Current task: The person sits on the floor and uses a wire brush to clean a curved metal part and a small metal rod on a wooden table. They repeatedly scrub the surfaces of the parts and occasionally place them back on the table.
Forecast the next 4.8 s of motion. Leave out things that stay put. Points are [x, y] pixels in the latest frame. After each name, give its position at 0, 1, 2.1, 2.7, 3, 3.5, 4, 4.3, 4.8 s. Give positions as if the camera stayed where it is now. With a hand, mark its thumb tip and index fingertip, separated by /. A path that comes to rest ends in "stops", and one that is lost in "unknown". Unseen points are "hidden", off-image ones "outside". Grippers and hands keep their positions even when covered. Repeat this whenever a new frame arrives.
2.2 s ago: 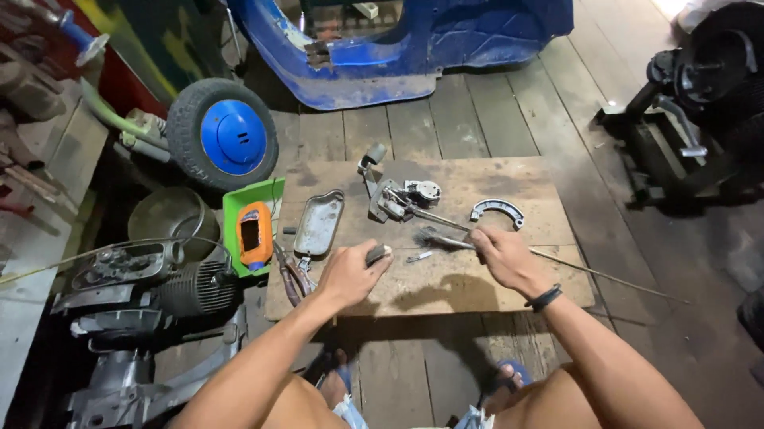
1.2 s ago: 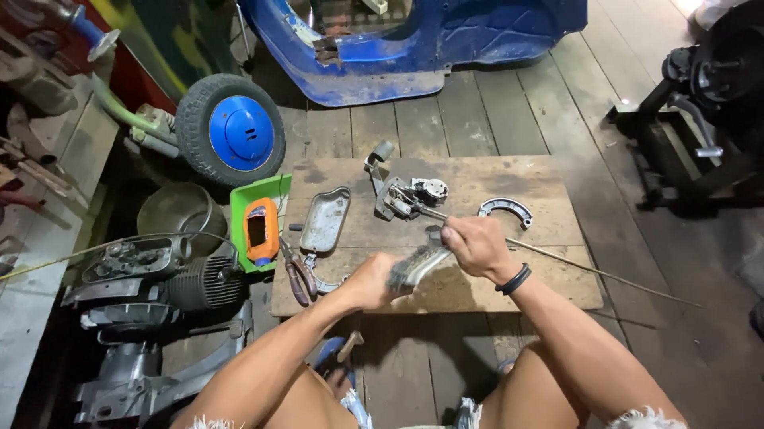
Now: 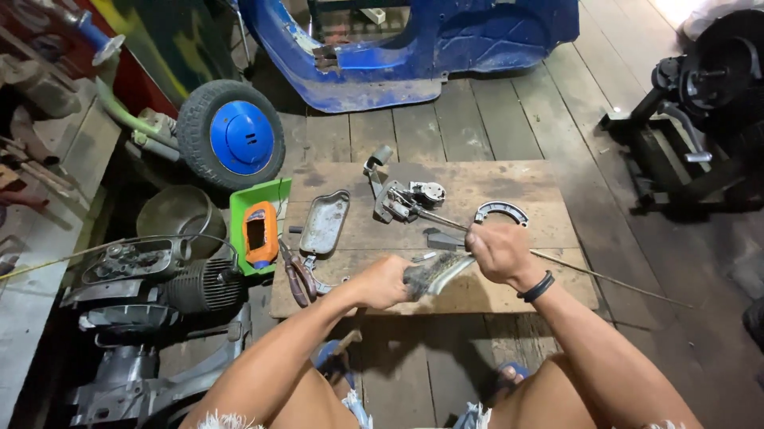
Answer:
wire brush with red handle: [460, 262] [472, 248] [462, 270] [485, 249] [468, 265] [474, 252] [476, 249] [463, 261] [471, 256]
right hand: [471, 238]/[479, 249] [489, 223]/[496, 237] [474, 243]/[481, 254] [502, 224]/[507, 238] [481, 237]/[488, 249] [492, 227]/[498, 237] [489, 226]/[497, 237] [476, 233]/[482, 246] [486, 232]/[492, 242]

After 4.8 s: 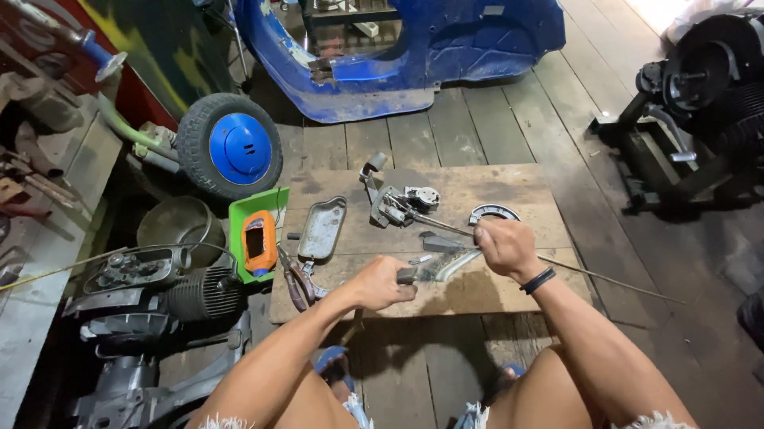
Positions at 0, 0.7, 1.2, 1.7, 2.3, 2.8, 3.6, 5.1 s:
wire brush with red handle: [466, 256] [458, 261] [465, 255] [466, 256] [461, 263] [462, 261] [449, 269] [451, 244]
curved metal kick-start lever: [380, 290] [382, 292] [383, 287] [380, 290] [380, 291] [376, 291] [380, 293] [317, 241]
left hand: [412, 294]/[404, 294] [422, 299]/[415, 298] [416, 288]/[407, 289] [413, 295]/[403, 295] [413, 298]/[404, 298] [411, 299]/[400, 298] [416, 300]/[408, 300] [331, 207]/[305, 187]
right hand: [479, 232]/[485, 243] [469, 237]/[477, 245] [476, 232]/[484, 241] [474, 231]/[481, 242] [470, 237]/[477, 246] [473, 235]/[481, 244] [456, 241]/[463, 252] [466, 224]/[477, 238]

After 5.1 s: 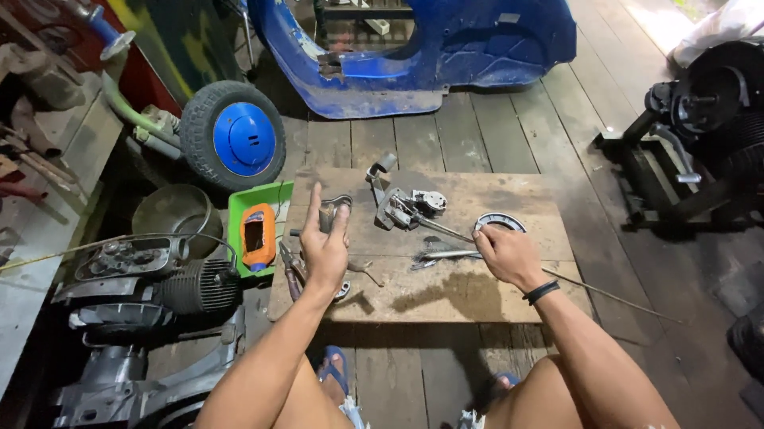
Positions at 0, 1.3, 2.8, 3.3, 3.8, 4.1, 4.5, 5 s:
wire brush with red handle: [460, 254] [467, 252] [488, 218] [496, 209] [496, 210] [490, 214] [484, 221] [471, 234]
curved metal kick-start lever: [327, 244] [371, 266] [394, 277] [395, 276] [400, 282] [400, 277] [381, 247] [352, 245]
left hand: [343, 210]/[317, 187] [397, 246]/[394, 261] [416, 286]/[416, 277] [420, 276]/[416, 274] [428, 293]/[424, 287] [427, 283]/[421, 284] [412, 242]/[396, 256] [376, 222]/[371, 244]
right hand: [476, 234]/[486, 248] [477, 237]/[486, 251] [489, 231]/[481, 217] [500, 223]/[492, 211] [500, 221]/[495, 210] [495, 225]/[489, 216] [485, 232]/[489, 219] [474, 245]/[475, 229]

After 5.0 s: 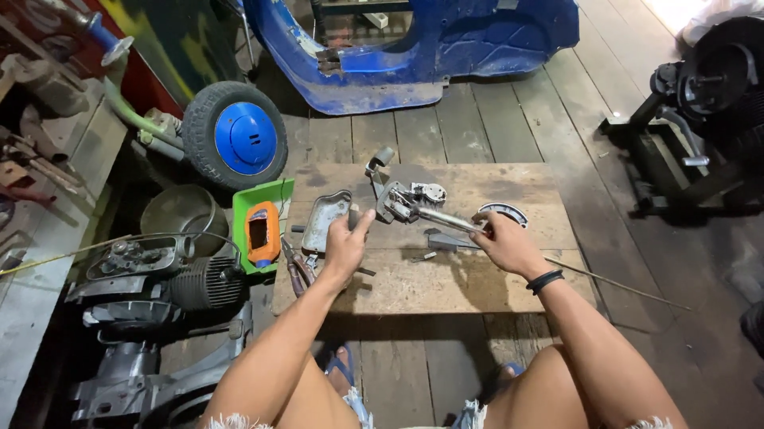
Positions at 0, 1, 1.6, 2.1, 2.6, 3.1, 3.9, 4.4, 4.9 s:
wire brush with red handle: [463, 224] [444, 270] [445, 263] stops
curved metal kick-start lever: [350, 238] [349, 240] [383, 241] [396, 240] [396, 245] [427, 246] [444, 243] [448, 234] [429, 235]
left hand: [374, 216]/[369, 237] [366, 211]/[365, 236] [402, 216]/[405, 236] [411, 212]/[417, 234] [395, 206]/[396, 223] [418, 226]/[419, 244] [446, 272]/[443, 244] [442, 255]/[428, 261] [414, 259]/[406, 263]
right hand: [472, 236]/[473, 220] [461, 265]/[463, 252] [416, 281]/[416, 255] [424, 277]/[425, 259] [431, 258]/[434, 253] [447, 249]/[450, 230] [455, 250]/[460, 231] [479, 236]/[485, 215] [469, 238]/[468, 216]

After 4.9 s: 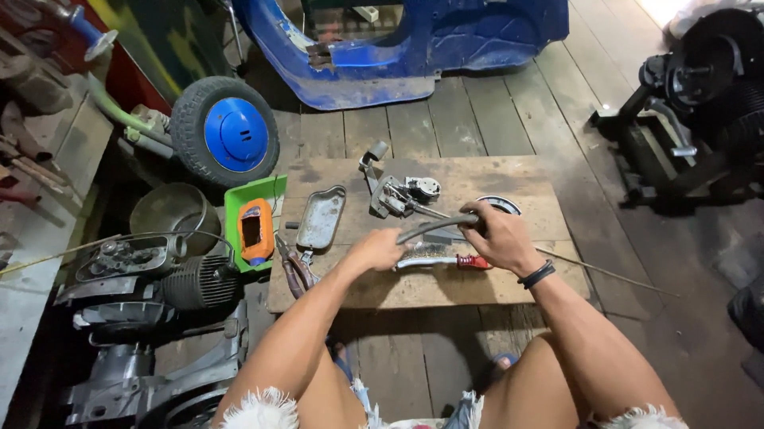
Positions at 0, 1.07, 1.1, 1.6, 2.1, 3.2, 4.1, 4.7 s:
curved metal kick-start lever: [424, 228] [326, 140] [334, 149] [399, 176] [382, 187] [430, 235] [431, 221] [404, 208]
left hand: [410, 253]/[401, 257] [333, 166]/[346, 184] [335, 165]/[348, 183] [392, 198]/[396, 219] [367, 203]/[379, 227] [420, 257]/[404, 250] [424, 241]/[415, 237] [409, 220]/[403, 224]
right hand: [464, 230]/[463, 208] [454, 223]/[451, 213] [453, 222]/[451, 212] [443, 223]/[444, 204] [455, 219]/[456, 209] [463, 201]/[464, 186] [452, 207]/[443, 198] [443, 218]/[449, 214]

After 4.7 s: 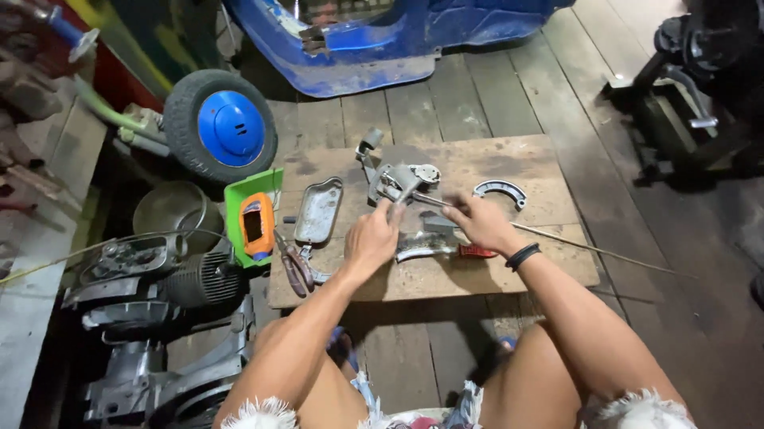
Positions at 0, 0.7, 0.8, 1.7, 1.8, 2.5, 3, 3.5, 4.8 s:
wire brush with red handle: [443, 249] [441, 247] [442, 245] [463, 194] [462, 189] [423, 203] [419, 205] [440, 201] [455, 205]
curved metal kick-start lever: [398, 200] [350, 197] [346, 200] [343, 222] [356, 222] [340, 237] [338, 242] [346, 243] [354, 250]
left hand: [402, 213]/[398, 216] [359, 202]/[365, 217] [359, 200]/[361, 204] [382, 210]/[377, 204] [383, 209]/[381, 199] [382, 221]/[374, 194] [375, 213]/[364, 199] [387, 216]/[379, 200] [395, 231]/[389, 215]
right hand: [439, 208]/[446, 204] [456, 237]/[459, 238] [461, 239]/[465, 237] [475, 190]/[478, 202] [470, 188]/[471, 200] [439, 206]/[446, 205] [434, 208]/[443, 203] [454, 203]/[462, 200] [469, 201]/[474, 200]

